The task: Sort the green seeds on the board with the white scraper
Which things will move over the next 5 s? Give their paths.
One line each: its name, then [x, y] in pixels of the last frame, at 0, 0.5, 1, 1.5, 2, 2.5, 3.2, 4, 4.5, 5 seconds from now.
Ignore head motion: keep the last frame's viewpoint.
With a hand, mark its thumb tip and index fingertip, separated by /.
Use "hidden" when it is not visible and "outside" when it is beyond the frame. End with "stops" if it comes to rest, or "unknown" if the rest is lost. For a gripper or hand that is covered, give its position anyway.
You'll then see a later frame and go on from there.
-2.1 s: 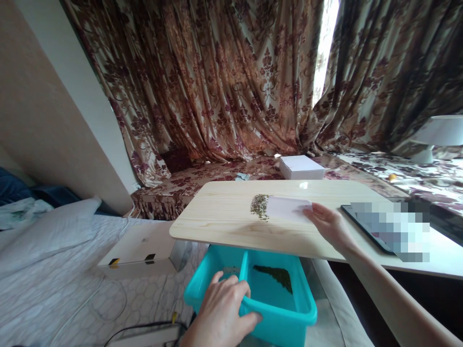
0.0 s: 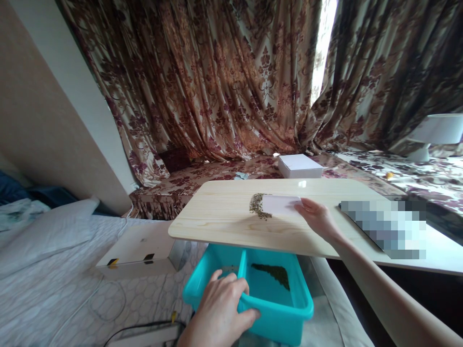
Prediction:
white plastic scraper: [281, 205] [294, 211] [296, 214] [294, 216] [296, 221] [295, 226] [290, 217] [285, 230] [296, 216] [285, 213]
right hand: [292, 204]/[289, 203] [305, 210]/[303, 209] [309, 216]/[307, 213] [308, 218]/[306, 217] [310, 224]/[309, 222] [311, 228]/[309, 225] [303, 218]/[303, 216] [301, 229]/[296, 226] [309, 218]/[308, 215] [295, 213]/[293, 212]

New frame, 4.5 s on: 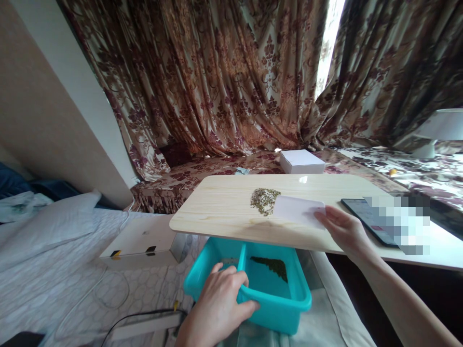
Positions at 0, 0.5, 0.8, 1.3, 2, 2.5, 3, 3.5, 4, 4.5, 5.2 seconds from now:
white plastic scraper: [299, 211] [287, 208] [286, 208] [286, 210] [285, 210] [288, 212] [284, 215] [287, 211] [283, 211] [303, 204] [295, 207]
right hand: [312, 212]/[311, 210] [298, 207]/[296, 206] [298, 208]/[296, 205] [298, 210]/[295, 209] [297, 209]/[294, 208] [301, 213]/[299, 211] [298, 216]/[295, 214] [300, 212]/[298, 208] [296, 212]/[292, 210] [316, 208]/[316, 204] [308, 209]/[305, 206]

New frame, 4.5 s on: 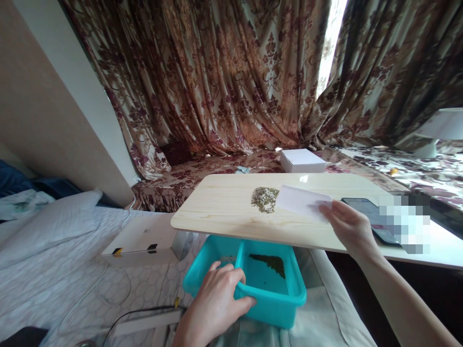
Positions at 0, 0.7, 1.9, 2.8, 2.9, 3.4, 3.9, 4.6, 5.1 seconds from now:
white plastic scraper: [303, 202] [295, 206] [296, 211] [289, 228] [292, 226] [301, 202] [302, 202] [302, 203] [298, 201]
teal two-compartment tray: [245, 277] [245, 277] [247, 278] [247, 278] [248, 278] [276, 285] [293, 283] [288, 272] [298, 279]
left hand: [249, 298]/[245, 291] [249, 298]/[245, 291] [252, 297]/[249, 291] [253, 297]/[249, 291] [253, 297]/[249, 291] [289, 312]/[278, 298] [304, 317]/[290, 300] [304, 290]/[296, 288] unknown
right hand: [316, 206]/[316, 203] [308, 208]/[305, 205] [309, 211]/[307, 210] [307, 226]/[301, 223] [310, 225]/[305, 222] [315, 204]/[314, 202] [317, 205]/[314, 202] [314, 206]/[313, 205] [312, 205]/[313, 204]

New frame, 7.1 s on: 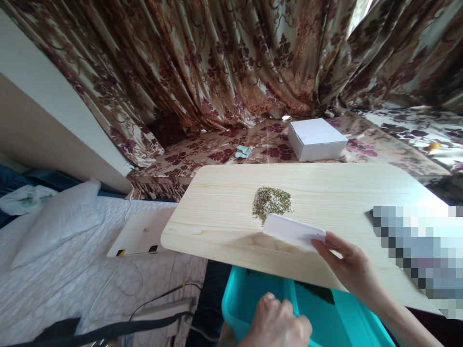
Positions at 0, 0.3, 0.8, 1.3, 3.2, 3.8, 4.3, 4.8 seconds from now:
white plastic scraper: [294, 232] [286, 264] [322, 225] [321, 231] [317, 231] [315, 230] [314, 231] [317, 236]
teal two-compartment tray: [304, 312] [303, 321] outside outside [277, 335] [275, 337] [275, 336] [273, 327]
left hand: outside/[298, 335] outside/[300, 346] outside outside outside outside outside outside
right hand: [314, 242]/[310, 243] [309, 267]/[313, 273] [341, 242]/[338, 233] [343, 245]/[337, 235] [341, 240]/[331, 230] [341, 236]/[330, 222] [338, 239]/[330, 229] [344, 239]/[331, 230]

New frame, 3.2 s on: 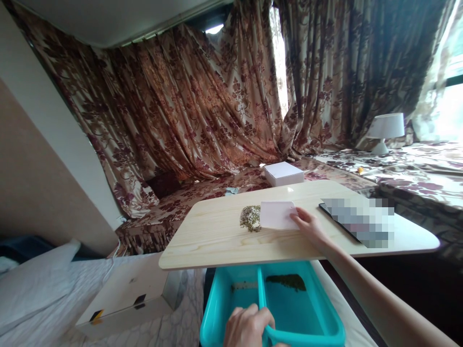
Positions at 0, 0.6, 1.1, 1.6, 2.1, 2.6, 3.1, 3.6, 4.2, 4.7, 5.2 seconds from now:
white plastic scraper: [279, 215] [279, 217] [277, 216] [279, 218] [278, 218] [277, 218] [276, 220] [276, 224] [275, 230] [275, 224] [277, 238]
teal two-compartment tray: [268, 307] [265, 309] [266, 308] [264, 306] [263, 304] [260, 307] [258, 306] stops
left hand: outside/[273, 334] outside/[270, 333] outside/[269, 331] [272, 344]/[266, 331] [267, 343]/[264, 329] [270, 345]/[265, 330] [269, 339]/[263, 325] stops
right hand: [291, 214]/[286, 213] [292, 214]/[286, 209] [289, 214]/[286, 213] [291, 212]/[286, 212] [289, 212]/[286, 213] [289, 212]/[286, 214] [289, 215]/[286, 216] [289, 217]/[285, 217] [288, 220]/[284, 221] [285, 217]/[283, 218] [285, 223]/[281, 224]

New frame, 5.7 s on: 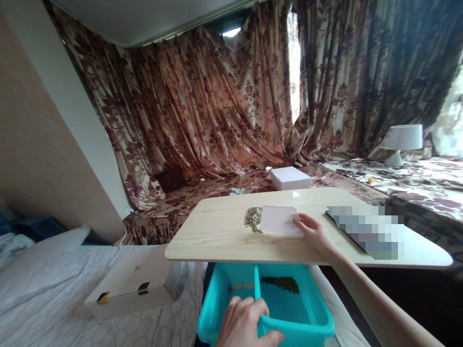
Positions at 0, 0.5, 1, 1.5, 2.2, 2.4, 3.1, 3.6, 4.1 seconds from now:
left hand: [276, 337]/[269, 320] [274, 337]/[267, 323] [273, 337]/[267, 326] [273, 337]/[267, 325] [273, 338]/[266, 325] [272, 338]/[266, 325] [264, 337]/[260, 327] stops

